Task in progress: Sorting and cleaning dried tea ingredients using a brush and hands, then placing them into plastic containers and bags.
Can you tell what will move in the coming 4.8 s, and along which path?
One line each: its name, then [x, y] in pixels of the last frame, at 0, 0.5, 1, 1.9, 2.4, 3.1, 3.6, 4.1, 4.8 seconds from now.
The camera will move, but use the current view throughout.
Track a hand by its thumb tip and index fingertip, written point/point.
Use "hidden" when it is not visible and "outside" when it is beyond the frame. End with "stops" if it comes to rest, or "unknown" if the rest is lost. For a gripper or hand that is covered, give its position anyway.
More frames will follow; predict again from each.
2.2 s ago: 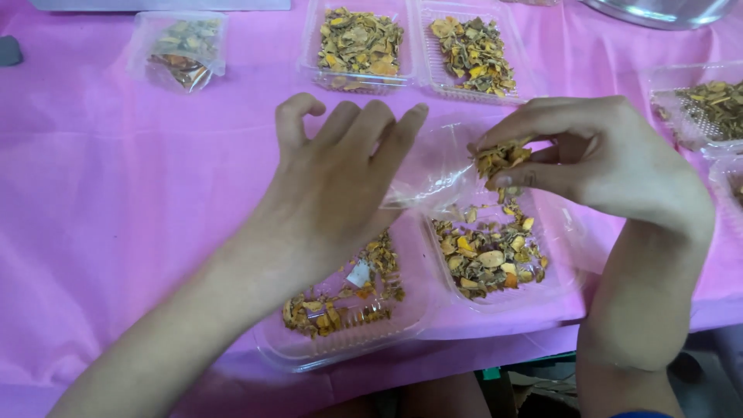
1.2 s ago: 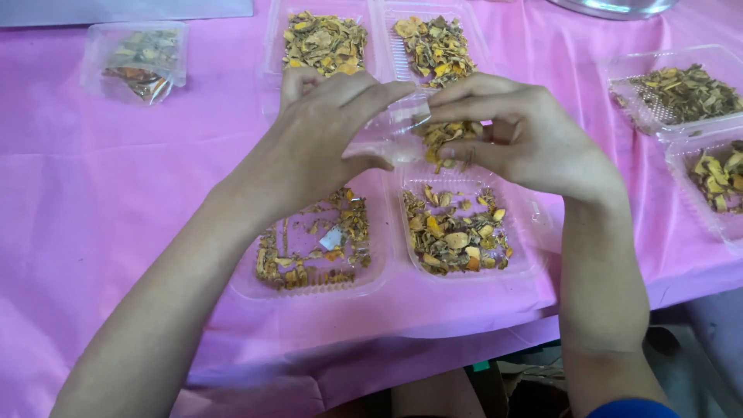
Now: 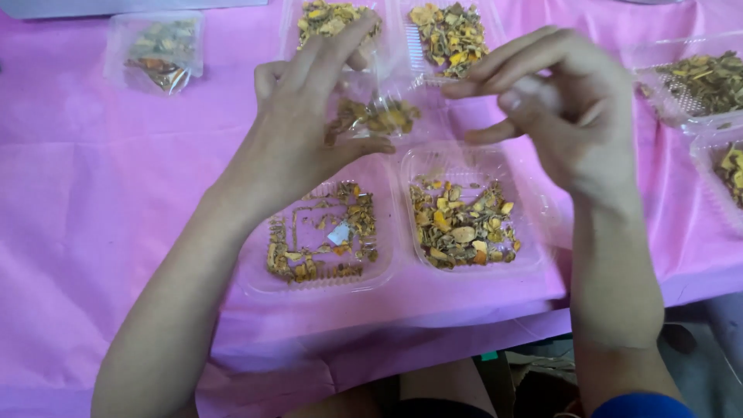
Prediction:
small clear plastic zip bag: [374, 114] [358, 121] [360, 135] [380, 163] [381, 160] [377, 146] [382, 151] [378, 150] [361, 143]
pinch of dried tea pieces: [374, 118] [364, 129] [363, 141] [377, 167] hidden hidden hidden hidden hidden
pinch of dried tea pieces: hidden hidden [441, 235] [442, 139] [432, 153] [399, 143] hidden hidden hidden
left hand: [396, 156]/[378, 26] [381, 163]/[369, 51] [378, 175]/[378, 74] [396, 198]/[402, 109] [396, 193]/[403, 113] [401, 189]/[393, 90] [404, 193]/[396, 91] [413, 190]/[393, 93] [398, 179]/[372, 74]
right hand: [500, 99]/[487, 92] [456, 272]/[408, 186] [449, 241]/[416, 240] [449, 154]/[437, 115] [445, 164]/[427, 145] [431, 139]/[413, 138] [442, 123]/[449, 117] [451, 189]/[395, 162] [474, 172]/[451, 165]

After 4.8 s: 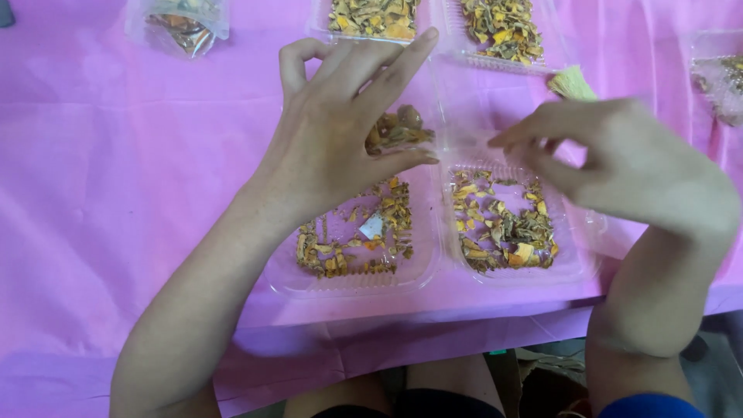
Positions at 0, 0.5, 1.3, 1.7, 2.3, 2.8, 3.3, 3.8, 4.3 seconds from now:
small clear plastic zip bag: [406, 122] [405, 130] [407, 132] [414, 138] [416, 142] [437, 152] stops
pinch of dried tea pieces: hidden hidden hidden hidden [484, 212] [508, 158] [501, 137] [499, 139] [487, 146]
left hand: [440, 164]/[431, 42] [443, 160]/[427, 54] [456, 165]/[435, 57] [439, 176]/[440, 66] [431, 182]/[441, 71] [436, 187]/[458, 98] [444, 192]/[457, 99] [450, 197]/[455, 100] [451, 191]/[454, 95]
right hand: [525, 161]/[499, 152] [523, 253]/[509, 196] [503, 247]/[482, 180] [477, 259]/[447, 190] [481, 226]/[454, 212] [513, 170]/[500, 136] [498, 151]/[499, 109] [480, 155]/[497, 127] [480, 128]/[485, 118]

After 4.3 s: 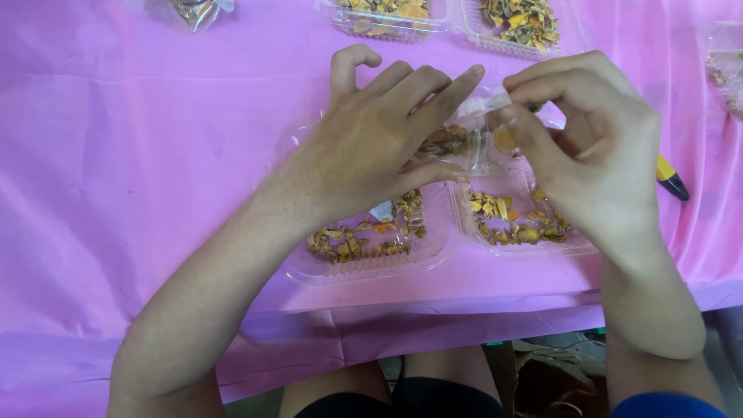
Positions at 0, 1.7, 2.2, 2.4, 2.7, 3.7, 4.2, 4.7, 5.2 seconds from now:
yellow-handled brush: [664, 171] [625, 125] [643, 118] [669, 138] [696, 158] [557, 168] [581, 159] [598, 173] [629, 218]
left hand: [467, 177]/[477, 75] [455, 176]/[470, 59] [447, 181]/[462, 72] [448, 180]/[460, 73] [448, 180]/[458, 76] [454, 183]/[459, 79] [447, 184]/[457, 81] [450, 187]/[458, 85] [455, 183]/[460, 78]
right hand: [502, 110]/[508, 100] [620, 171]/[647, 126] [678, 172]/[700, 155] unknown

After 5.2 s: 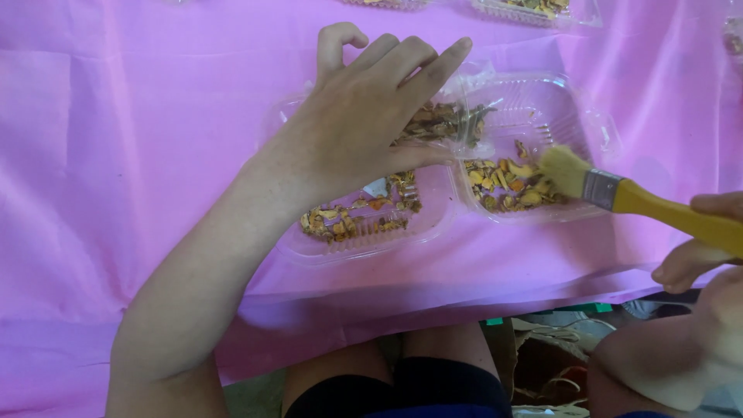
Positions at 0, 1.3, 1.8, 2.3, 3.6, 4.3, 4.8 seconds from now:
yellow-handled brush: [633, 199] hidden [654, 178] [614, 142] hidden [640, 126] [640, 126]

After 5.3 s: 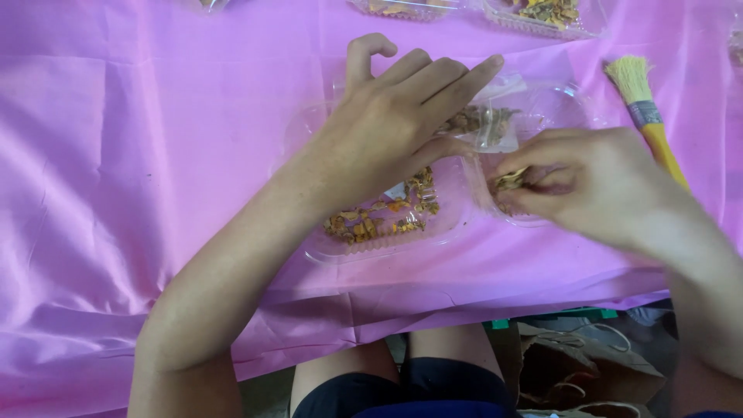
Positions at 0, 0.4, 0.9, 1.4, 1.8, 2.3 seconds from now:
small clear plastic zip bag: [478, 118] [478, 117] [466, 89] [455, 85] [449, 84] [445, 65]
pinch of dried tea pieces: [512, 179] [542, 100] [522, 40] [481, 49] [462, 75] [457, 63]
left hand: [478, 149]/[491, 66] [478, 157]/[489, 58] [487, 129]/[468, 14] [473, 128]/[457, 11] [471, 127]/[457, 6] [479, 110]/outside
right hand: [511, 200]/[495, 172] [539, 118]/[532, 76] [502, 63]/[507, 11] [478, 60]/[479, 30] [488, 63]/[467, 63] outside/[510, 32]

